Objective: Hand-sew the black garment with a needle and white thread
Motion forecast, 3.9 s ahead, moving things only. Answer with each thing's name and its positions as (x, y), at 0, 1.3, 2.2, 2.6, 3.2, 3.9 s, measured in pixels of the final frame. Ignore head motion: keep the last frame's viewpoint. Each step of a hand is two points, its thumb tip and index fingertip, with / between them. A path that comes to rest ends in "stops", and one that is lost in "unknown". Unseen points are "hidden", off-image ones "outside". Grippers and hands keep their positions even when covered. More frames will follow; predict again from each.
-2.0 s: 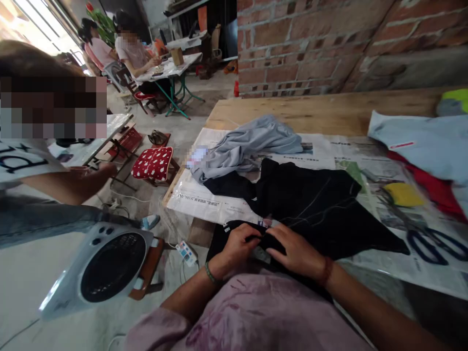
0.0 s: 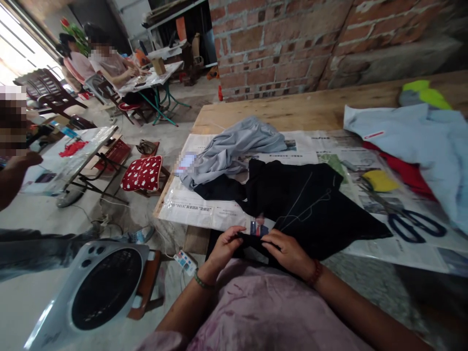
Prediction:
sewing needle with white thread: hidden (275, 231) (260, 238) stops
left hand: (243, 241)/(245, 231) (257, 246)/(260, 244) (256, 243)/(258, 244) (258, 246)/(259, 247) stops
right hand: (264, 243)/(259, 244) (280, 231)/(275, 231) (267, 239)/(259, 243) (267, 241)/(259, 248) (269, 240)/(264, 245) (269, 243)/(261, 247)

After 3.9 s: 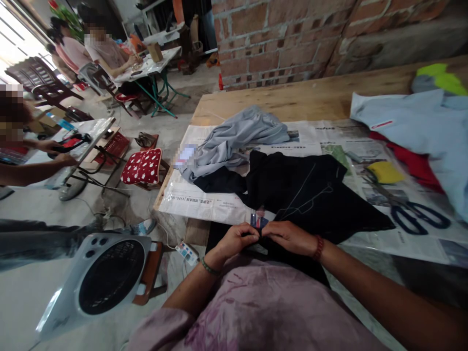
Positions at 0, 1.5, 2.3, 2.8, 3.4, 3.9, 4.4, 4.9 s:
sewing needle with white thread: (261, 232) (265, 230) (267, 240) (270, 238) (266, 235) (270, 232) (270, 227) (270, 232)
left hand: (258, 239)/(259, 239) (267, 244)/(268, 247) (267, 248)/(271, 249) (269, 246)/(271, 246) (265, 240)/(268, 241) (270, 243)/(273, 240) (270, 236)/(272, 234) (268, 235)/(271, 233)
right hand: (269, 235)/(260, 239) (267, 231)/(261, 226) (268, 232)/(270, 236) (265, 229)/(273, 238) (264, 231)/(272, 241) (269, 228)/(275, 237) (268, 224)/(276, 233) (270, 228)/(277, 238)

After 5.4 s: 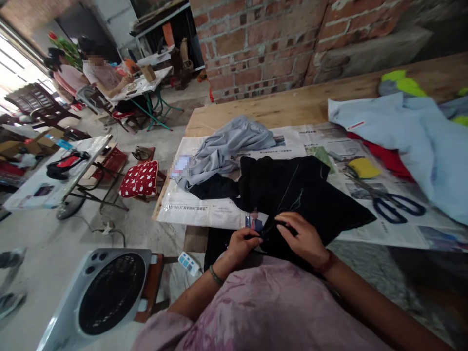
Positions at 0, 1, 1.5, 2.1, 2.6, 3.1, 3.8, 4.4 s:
sewing needle with white thread: (274, 220) (267, 240) (266, 238) (265, 239) (265, 239) (265, 238) (269, 236) (271, 239)
left hand: (263, 240)/(260, 238) (266, 248)/(263, 242) (262, 238)/(264, 239) (264, 241)/(267, 239) (267, 243)/(269, 241) (269, 241)/(269, 241) (269, 244)/(266, 241) (269, 249)/(266, 243)
right hand: (279, 226)/(273, 220) (271, 241)/(266, 240) (272, 239)/(267, 241) (273, 247)/(263, 246) (273, 247)/(264, 246) (275, 246)/(264, 245) (277, 243)/(271, 241) (281, 247)/(274, 245)

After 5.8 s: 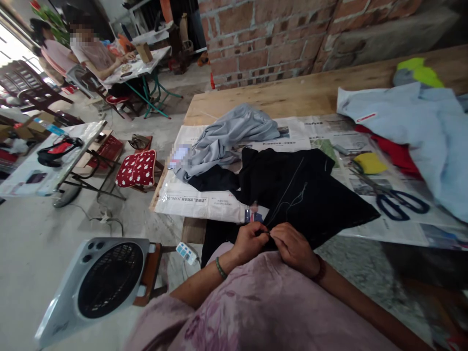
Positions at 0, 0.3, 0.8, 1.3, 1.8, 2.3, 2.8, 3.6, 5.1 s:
sewing needle with white thread: (269, 232) (267, 231) (267, 232) (267, 232) (267, 233) (271, 231) (268, 233) (267, 209) hidden
right hand: (277, 237)/(270, 238) (274, 235)/(268, 236) (272, 237)/(267, 237) (273, 236)/(267, 235) (275, 240)/(266, 242) (276, 235)/(272, 235) (275, 236)/(269, 237) (280, 216)/(274, 213) unknown

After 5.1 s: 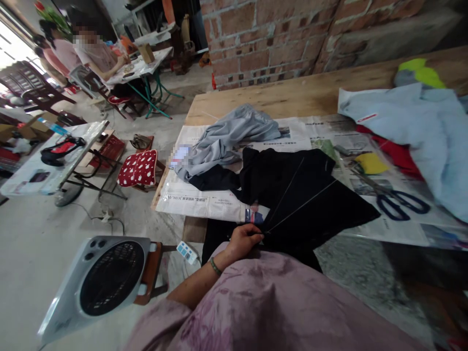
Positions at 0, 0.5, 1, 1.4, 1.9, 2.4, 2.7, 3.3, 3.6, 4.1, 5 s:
sewing needle with white thread: hidden hidden (308, 166) (270, 222) (279, 199) (277, 208) (277, 209) (276, 209) (276, 211) (284, 202) (267, 222)
left hand: (263, 236)/(261, 236) (263, 235)/(260, 235) (258, 233)/(258, 232) (254, 229)/(259, 226) (251, 202)/(255, 191) (252, 210)/(253, 206) (247, 205)/(251, 203) (248, 217)/(247, 211) (254, 219)/(254, 217) (255, 219)/(255, 219) (258, 219)/(259, 218)

